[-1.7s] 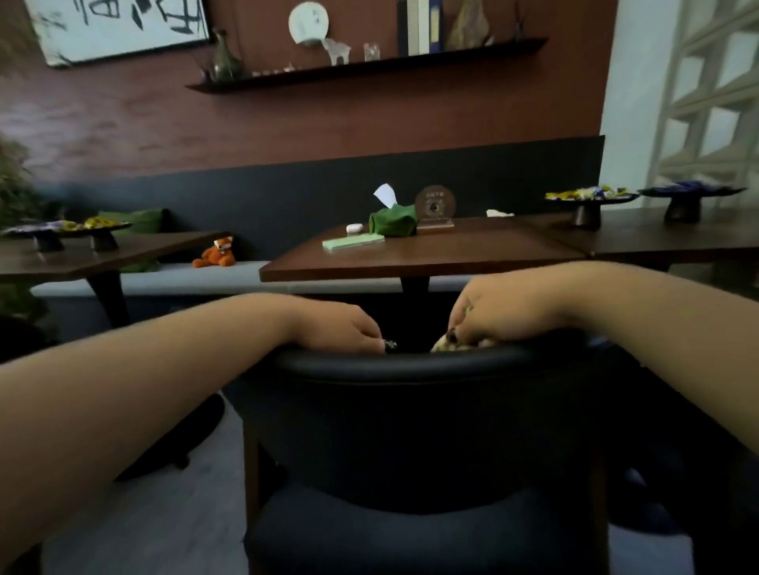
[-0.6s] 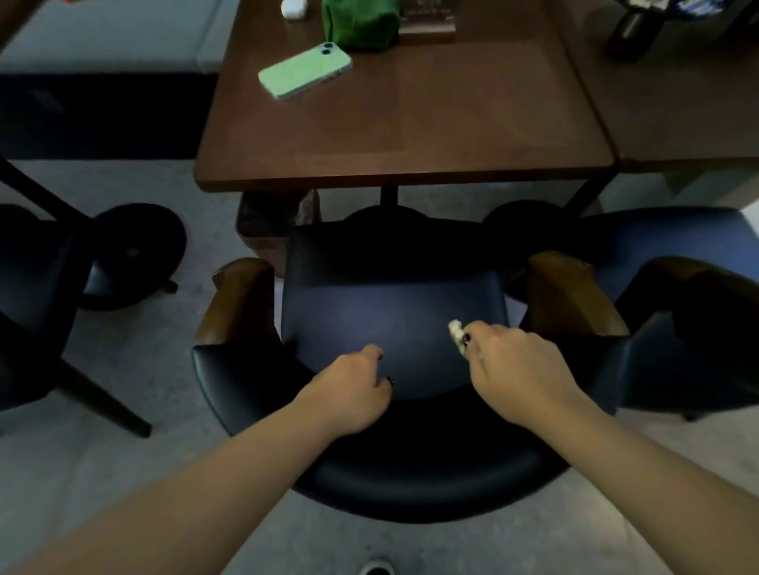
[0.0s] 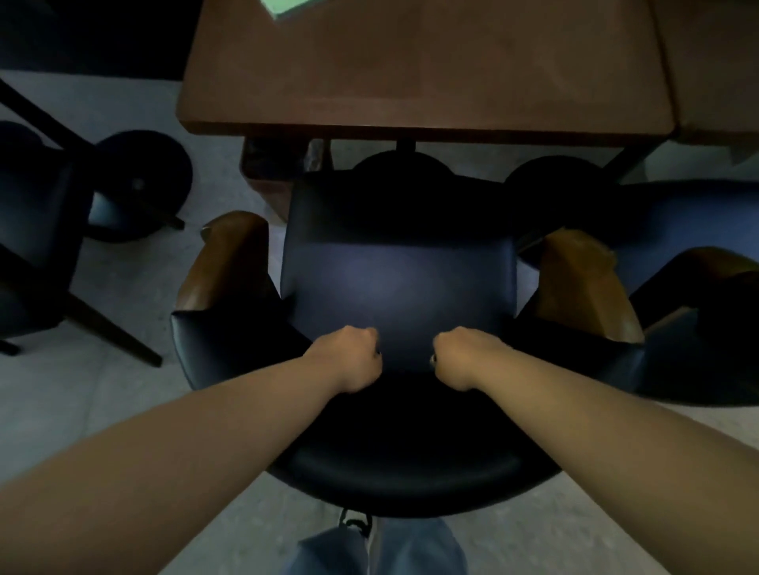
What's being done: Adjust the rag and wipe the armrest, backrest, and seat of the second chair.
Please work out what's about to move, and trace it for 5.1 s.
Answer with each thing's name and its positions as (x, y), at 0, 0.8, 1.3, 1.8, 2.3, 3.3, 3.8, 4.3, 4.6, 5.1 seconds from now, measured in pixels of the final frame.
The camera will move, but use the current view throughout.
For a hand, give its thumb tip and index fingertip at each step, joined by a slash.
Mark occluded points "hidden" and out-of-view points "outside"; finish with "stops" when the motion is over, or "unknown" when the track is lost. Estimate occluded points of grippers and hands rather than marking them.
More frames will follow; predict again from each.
checkered rag: hidden hidden hidden (384, 407) (281, 396) (262, 404) (221, 439) (299, 563) outside (542, 456)
black chair with wooden armrests: (403, 332) (410, 360) (412, 411) (408, 404) stops
left hand: (374, 350)/(368, 346) (397, 386)/(382, 373) (398, 450)/(377, 439) (274, 386)/(282, 354) (221, 363)/(221, 371) (221, 362)/(224, 371) (218, 365)/(218, 387) (219, 438)/(167, 406) (239, 455)/(169, 416) (260, 464)/(246, 385)
right hand: (444, 361)/(442, 356) (443, 388)/(454, 391) (444, 451)/(455, 445) (382, 369)/(384, 390) (286, 367)/(280, 392) (246, 409)/(240, 415) (227, 443)/(213, 431) outside/(295, 533) outside (569, 477)/(548, 460)

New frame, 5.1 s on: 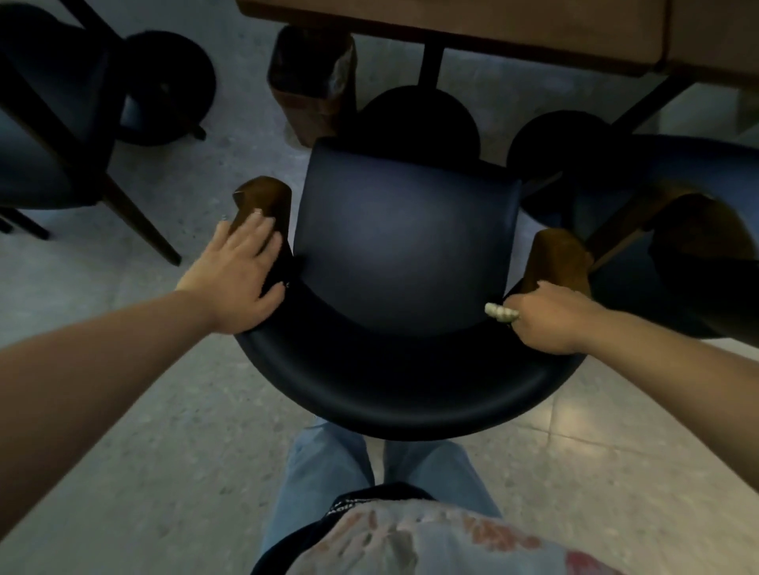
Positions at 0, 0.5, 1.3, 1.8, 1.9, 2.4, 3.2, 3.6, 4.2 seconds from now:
checkered rag: (500, 312) (469, 304) (289, 262) (338, 316) (369, 333) (484, 321) (368, 331) (301, 286) (425, 360)
left hand: (289, 283)/(281, 228) (293, 292)/(313, 281) (286, 289)/(284, 298) (288, 293)/(291, 301) (288, 295)/(292, 301) (291, 298)/(295, 299) (284, 290)/(289, 298) (273, 292)/(284, 279) (279, 297)/(297, 283)
right hand: (517, 322)/(505, 319) (477, 317)/(481, 304) (280, 247)/(277, 266) (342, 331)/(331, 312) (375, 348)/(364, 329) (488, 328)/(497, 323) (374, 333)/(377, 344) (295, 288)/(286, 297) (455, 367)/(417, 360)

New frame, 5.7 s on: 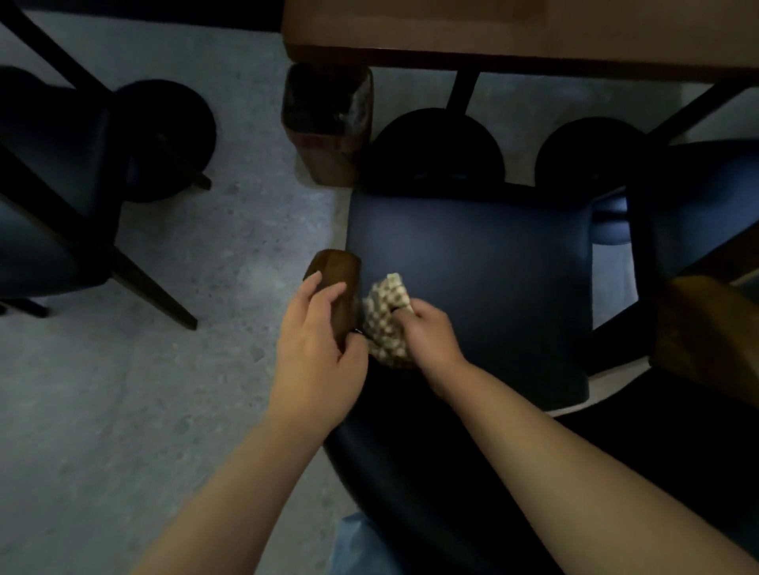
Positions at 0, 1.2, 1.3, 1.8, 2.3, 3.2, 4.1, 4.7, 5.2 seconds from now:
checkered rag: (385, 318) (536, 213) (529, 192) (511, 212) (499, 242) (514, 221) (517, 218) (470, 279) (442, 240)
left hand: (350, 331)/(340, 281) (458, 230)/(451, 207) (484, 221)/(463, 182) (502, 227)/(497, 212) (480, 238)/(470, 235) (496, 241)/(487, 217) (481, 202)/(484, 197) (465, 287)/(466, 238) (408, 220)/(417, 210)
right hand: (396, 314)/(381, 315) (545, 214)/(560, 207) (570, 193)/(560, 198) (551, 195)/(544, 192) (514, 247)/(540, 181) (566, 218)/(566, 213) (543, 234)/(564, 189) (481, 297)/(487, 259) (451, 242)/(467, 232)

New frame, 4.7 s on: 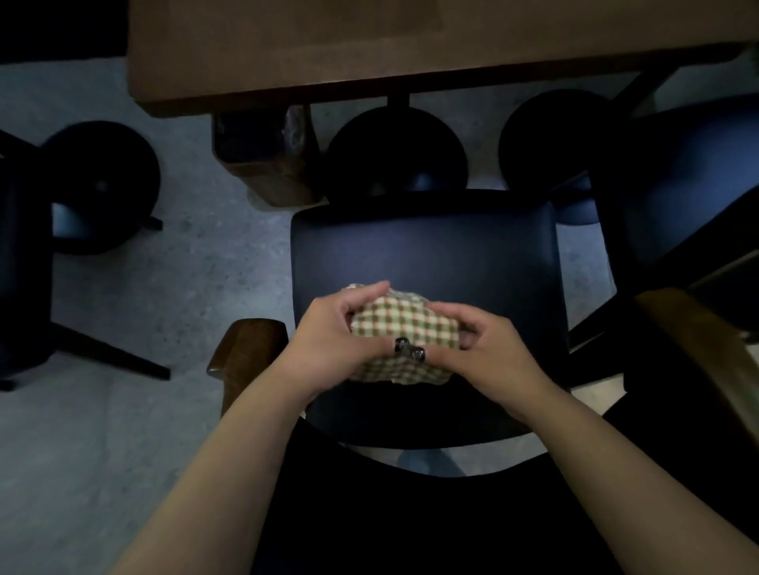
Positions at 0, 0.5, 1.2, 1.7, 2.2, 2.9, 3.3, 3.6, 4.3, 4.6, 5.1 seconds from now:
checkered rag: (403, 336) (371, 289) (341, 209) (329, 345) (339, 393) (383, 195) (355, 263) (353, 333) (394, 286) (418, 194) (379, 330)
left hand: (397, 347)/(394, 286) (329, 272)/(336, 260) (290, 308)/(295, 271) (301, 316)/(294, 263) (308, 306)/(298, 233) (323, 302)/(306, 226) (318, 300)/(306, 225) (322, 302)/(305, 226) (319, 306)/(328, 227) stops
right hand: (418, 354)/(422, 307) (383, 288)/(395, 278) (321, 226)/(309, 197) (320, 381)/(300, 362) (336, 422)/(314, 409) (361, 199)/(351, 194) (359, 300)/(337, 283) (359, 372)/(333, 347) (398, 286)/(387, 269) (398, 188)/(399, 183) (394, 359)/(367, 343)

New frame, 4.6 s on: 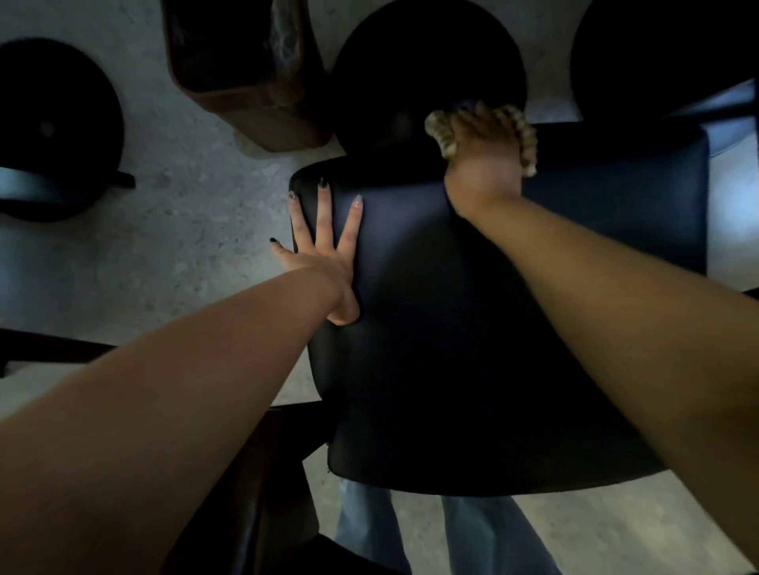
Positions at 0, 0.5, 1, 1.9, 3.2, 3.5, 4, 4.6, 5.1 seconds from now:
checkered rag: (484, 134) (425, 345) (451, 467) (637, 156) (454, 204) (461, 207) (703, 259) (432, 266) (595, 242)
left hand: (343, 315)/(345, 193) (345, 312)/(346, 192) (359, 310)/(343, 191) (396, 307)/(373, 179) (389, 307)/(373, 179) (394, 308)/(376, 179) (395, 305)/(373, 178) (396, 296)/(370, 178) (392, 309)/(375, 179)
right hand: (455, 125)/(453, 115) (449, 390)/(408, 362) (450, 487)/(419, 477) (617, 202)/(594, 146) (424, 240)/(431, 190) (447, 244)/(434, 193) (686, 279)/(720, 235) (409, 309)/(412, 260) (588, 305)/(580, 243)

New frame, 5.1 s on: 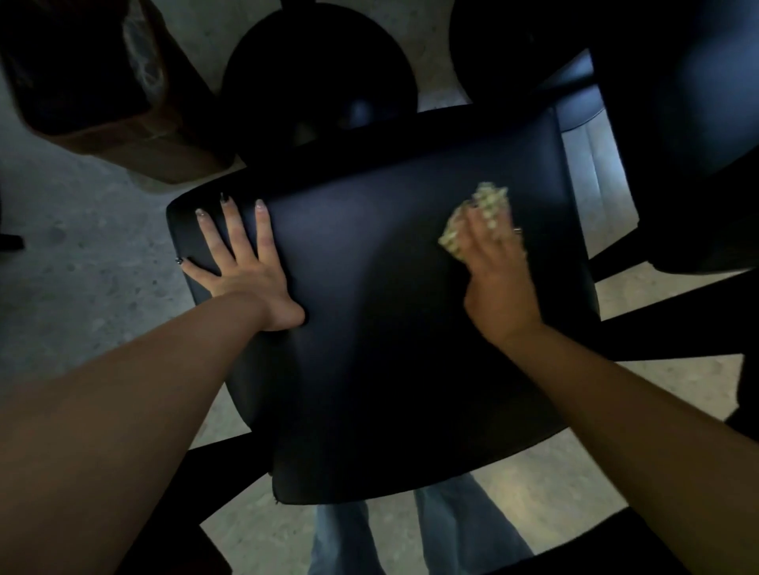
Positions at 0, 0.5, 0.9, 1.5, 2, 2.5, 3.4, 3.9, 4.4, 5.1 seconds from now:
checkered rag: (479, 219) (524, 288) (342, 343) (542, 358) (603, 363) (500, 451) (602, 382) (588, 285) (584, 318) (561, 258)
left hand: (303, 323)/(248, 197) (302, 326)/(245, 198) (299, 323)/(245, 198) (299, 330)/(245, 200) (300, 330)/(248, 200) (308, 329)/(247, 199) (315, 310)/(379, 219) (325, 304)/(372, 211) (309, 309)/(375, 215) (311, 311)/(375, 216)
right hand: (487, 279)/(466, 222) (478, 321)/(518, 274) (357, 387)/(330, 350) (481, 371)/(545, 349) (549, 371)/(624, 369) (458, 427)/(494, 448) (552, 393)/(612, 392) (533, 277)/(576, 253) (592, 331)/(624, 332) (535, 261)/(555, 259)

